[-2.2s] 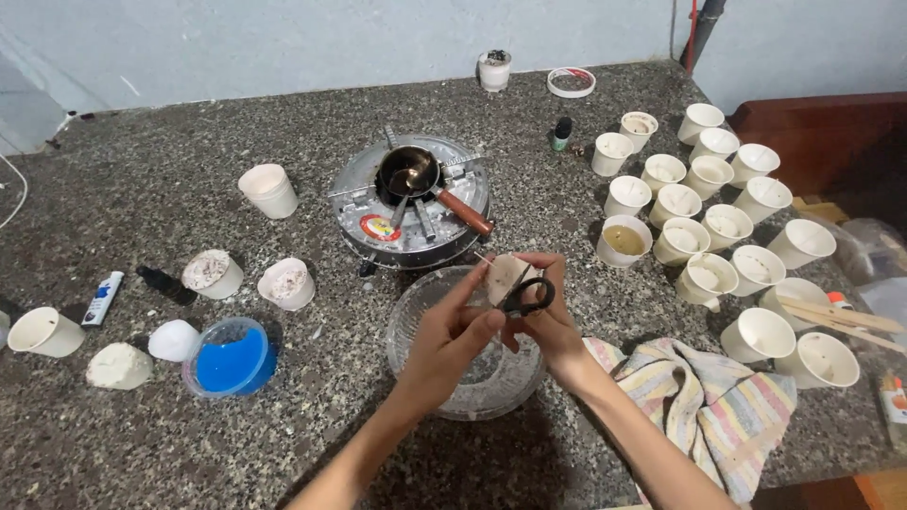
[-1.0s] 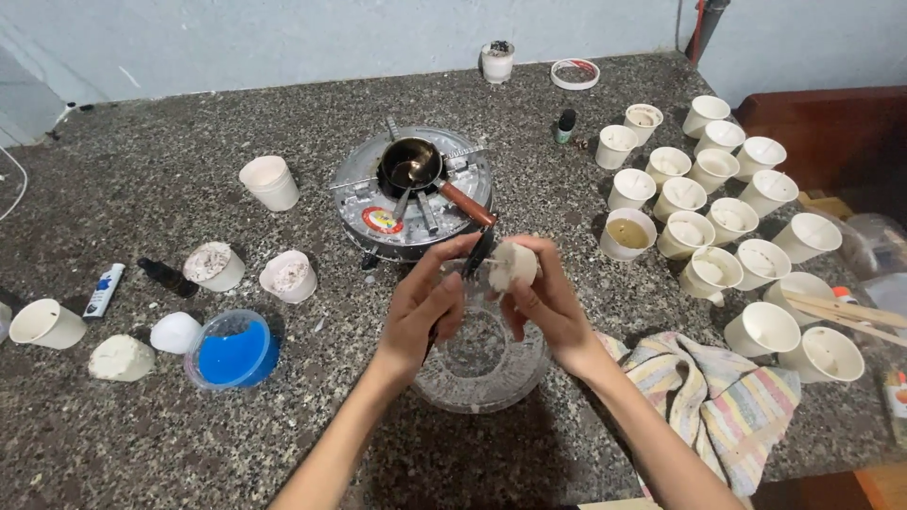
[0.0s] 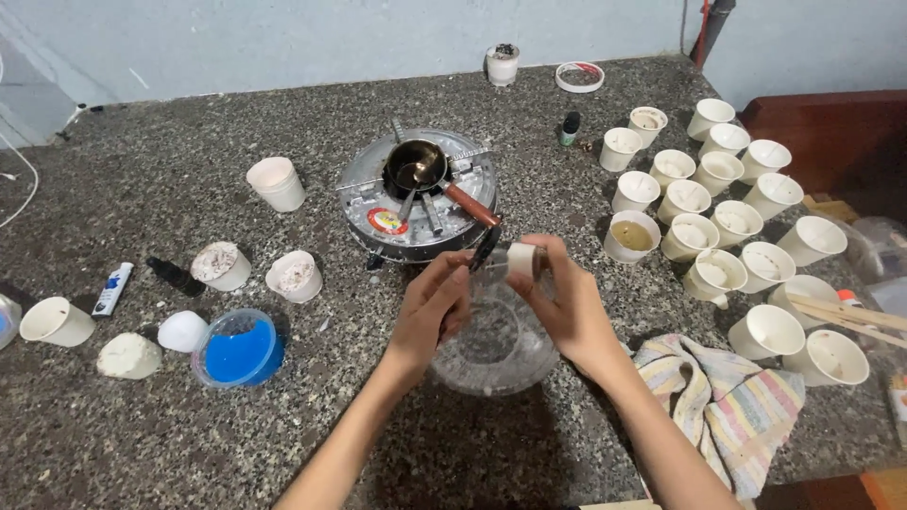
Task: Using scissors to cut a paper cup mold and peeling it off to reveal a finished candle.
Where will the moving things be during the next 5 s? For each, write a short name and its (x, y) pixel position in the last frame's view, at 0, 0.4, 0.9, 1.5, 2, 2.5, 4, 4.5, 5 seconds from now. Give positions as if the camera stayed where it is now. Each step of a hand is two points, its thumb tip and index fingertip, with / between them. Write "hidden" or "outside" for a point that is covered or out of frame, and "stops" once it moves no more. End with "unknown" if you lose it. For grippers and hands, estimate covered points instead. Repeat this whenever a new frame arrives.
black-handled scissors: (469, 275) (513, 301) (520, 310) (519, 304) (501, 282) (524, 303) (522, 304) (510, 294) (524, 311)
small white candle with wick: (522, 262) (524, 274) (522, 283) (514, 286) (511, 295) (520, 277) (516, 288) stops
clear patterned bowl: (490, 326) (494, 307) stops
left hand: (460, 267)/(486, 264) (500, 306)/(503, 257) (509, 312)/(519, 259) (511, 308)/(511, 258) (487, 293)/(498, 262) (517, 315)/(504, 251) (510, 313)/(506, 260) (501, 302)/(506, 271) (516, 319)/(509, 260)
right hand: (505, 276)/(519, 249) (523, 266)/(509, 248) (546, 258)/(508, 263) (529, 269)/(505, 266) (525, 276)/(503, 279) (546, 261)/(517, 264) (550, 288)/(525, 280) (532, 290)/(513, 288) (553, 282)/(528, 270)

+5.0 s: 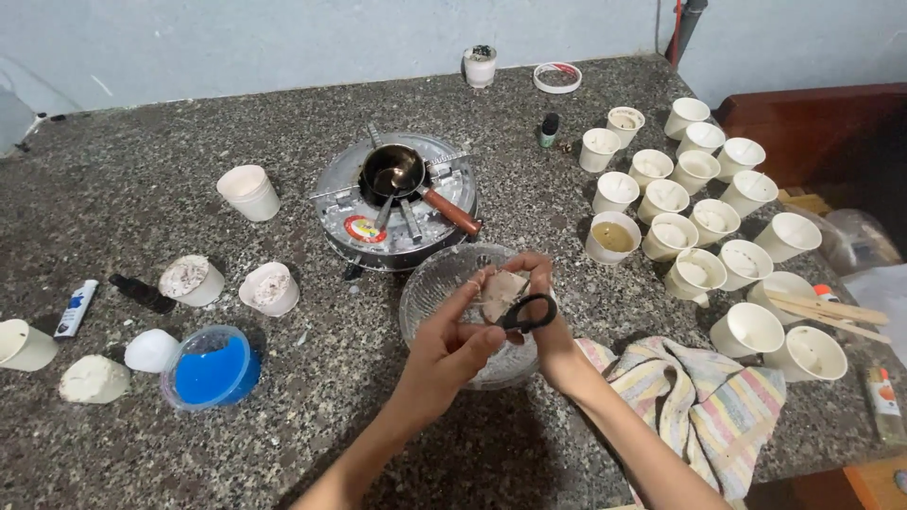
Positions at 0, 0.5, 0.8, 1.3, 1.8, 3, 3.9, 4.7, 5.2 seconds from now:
left hand: (497, 330)/(489, 268) (499, 330)/(491, 269) (496, 328)/(491, 271) (488, 325)/(484, 271) (483, 323)/(487, 274) (495, 329)/(486, 269) (485, 325)/(477, 275) (499, 332)/(504, 278) (506, 335)/(491, 264)
right hand: (533, 290)/(509, 277) (531, 280)/(507, 285) (523, 283)/(509, 285) (525, 294)/(510, 291) (518, 300)/(512, 298) (528, 285)/(505, 284) (518, 298)/(500, 294) (515, 296)/(521, 266) (531, 269)/(504, 277)

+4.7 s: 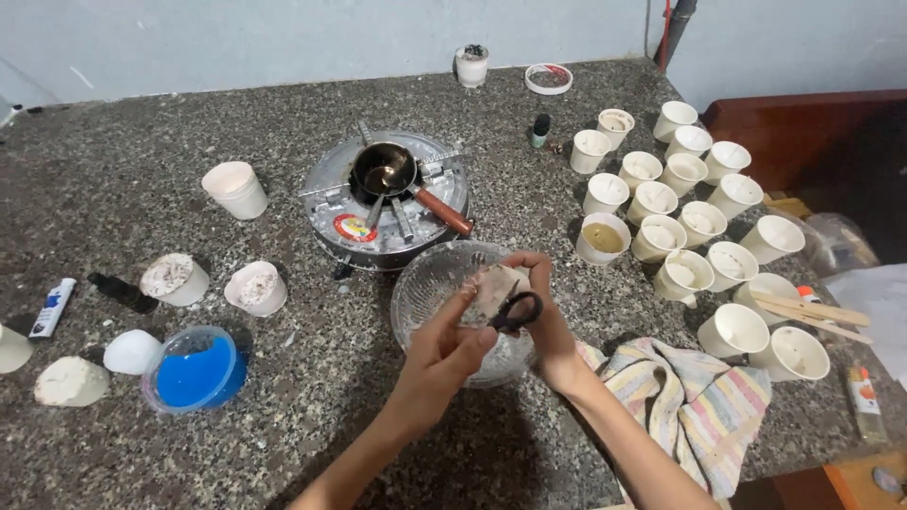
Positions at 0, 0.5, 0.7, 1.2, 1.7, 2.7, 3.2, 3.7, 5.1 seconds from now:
black-handled scissors: (497, 320) (503, 324) (496, 315) (498, 319) (493, 315) (491, 318) (496, 315) (471, 303) (494, 313)
small white candle with wick: (499, 290) (495, 297) (490, 294) (485, 298) (486, 299) (483, 300) (489, 301) (491, 311) (505, 301)
left hand: (493, 332)/(498, 278) (500, 335)/(485, 263) (488, 328)/(482, 268) (491, 333)/(473, 272) (483, 326)/(478, 272) (478, 329)/(475, 261) (488, 329)/(479, 277) (463, 312)/(473, 275) (482, 329)/(487, 285)
right hand: (507, 296)/(513, 266) (525, 269)/(497, 277) (517, 288)/(497, 284) (514, 290)/(493, 285) (516, 301)/(496, 288) (515, 300)/(501, 286) (519, 297)/(504, 297) (513, 300)/(496, 292) (522, 305)/(505, 302)

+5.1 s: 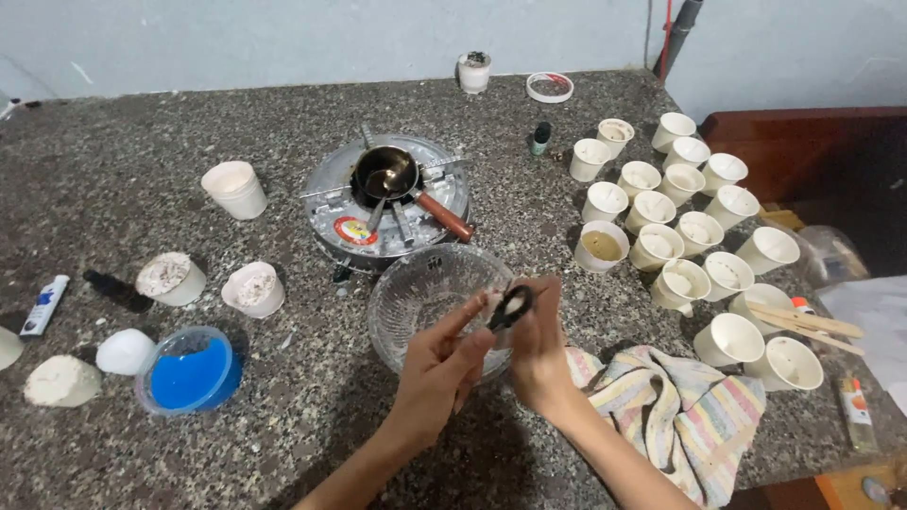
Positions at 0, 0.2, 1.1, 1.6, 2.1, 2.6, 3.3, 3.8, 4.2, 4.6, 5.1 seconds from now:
black-handled scissors: (495, 319) (474, 312) (478, 310) (508, 327) (510, 331) (508, 327) (468, 314) (455, 307) (450, 313) (452, 322) (444, 327)
small white candle with wick: (506, 307) (496, 327) (525, 295) (522, 297) (526, 298) (528, 301) (523, 295) (526, 288) (558, 259) (574, 263) (565, 318)
left hand: (483, 335)/(488, 290) (472, 322)/(486, 317) (473, 318)/(491, 286) (499, 344)/(501, 285) (499, 341)/(499, 294) (493, 339)/(499, 298) (463, 314)/(487, 304) (454, 305)/(472, 269) (450, 320)/(458, 285) (451, 331)/(456, 318) (433, 363)/(445, 290)
right hand: (523, 312)/(506, 308) (504, 319)/(500, 317) (534, 263)/(509, 291) (537, 264)/(512, 279) (536, 253)/(504, 282) (534, 256)/(510, 285) (547, 256)/(514, 283) (553, 254)/(528, 271) (588, 234)/(568, 248) (558, 276)/(604, 234) (551, 305)/(577, 287)

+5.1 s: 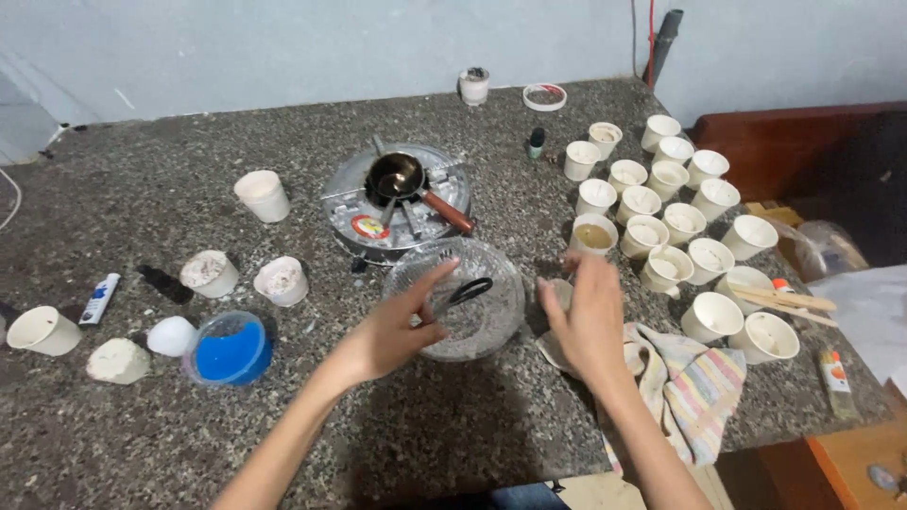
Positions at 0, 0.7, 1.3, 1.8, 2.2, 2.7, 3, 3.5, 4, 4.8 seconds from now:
black-handled scissors: (448, 300) (259, 232) (243, 220) (224, 243) (217, 253) (229, 269) (214, 261) (222, 265) (231, 257) (231, 260)
clear patterned bowl: (455, 299) (318, 237) (254, 222) (223, 220) (234, 223) (234, 220) (235, 226) (225, 228) (214, 236) (227, 214)
left hand: (439, 330)/(449, 270) (218, 283)/(243, 266) (211, 256)/(233, 243) (198, 275)/(215, 263) (204, 290)/(212, 271) (222, 301)/(227, 278) (209, 297)/(212, 274) (210, 302)/(216, 279) (214, 293)/(232, 281) (211, 291)/(227, 277)
right hand: (543, 283)/(565, 267) (390, 217)/(394, 200) (303, 196)/(304, 187) (286, 202)/(281, 194) (297, 217)/(286, 205) (304, 217)/(285, 202) (306, 219)/(288, 208) (294, 220)/(288, 223) (279, 223)/(272, 226) (295, 218)/(280, 200)

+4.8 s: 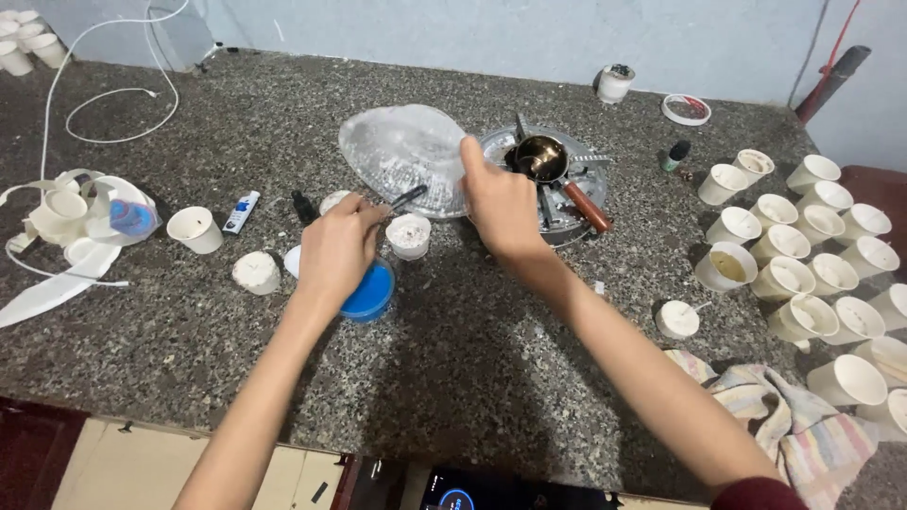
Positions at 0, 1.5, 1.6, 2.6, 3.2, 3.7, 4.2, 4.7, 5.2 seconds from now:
black-handled scissors: (393, 205) (533, 294) (554, 286) (618, 251) (613, 247) (656, 274) (671, 287) stops
small white candle with wick: (676, 320) (676, 320) (676, 320) (645, 254) (659, 237) (662, 253) (691, 263) (691, 268) (683, 269)
clear patterned bowl: (408, 162) (615, 326) stops
left hand: (370, 230)/(384, 220) (538, 290)/(550, 274) (561, 269)/(579, 259) (627, 244)/(647, 229) (619, 237)/(633, 210) (655, 281)/(669, 238) (664, 292)/(667, 244) (665, 295)/(670, 250) (670, 297)/(665, 249)
right hand: (471, 179)/(467, 159) (699, 334)/(729, 317) (681, 334)/(718, 310) (620, 267)/(639, 236) (637, 258)/(651, 221) (685, 220)/(637, 241) (734, 221)/(665, 260) (730, 217)/(655, 259) (722, 222)/(662, 263)

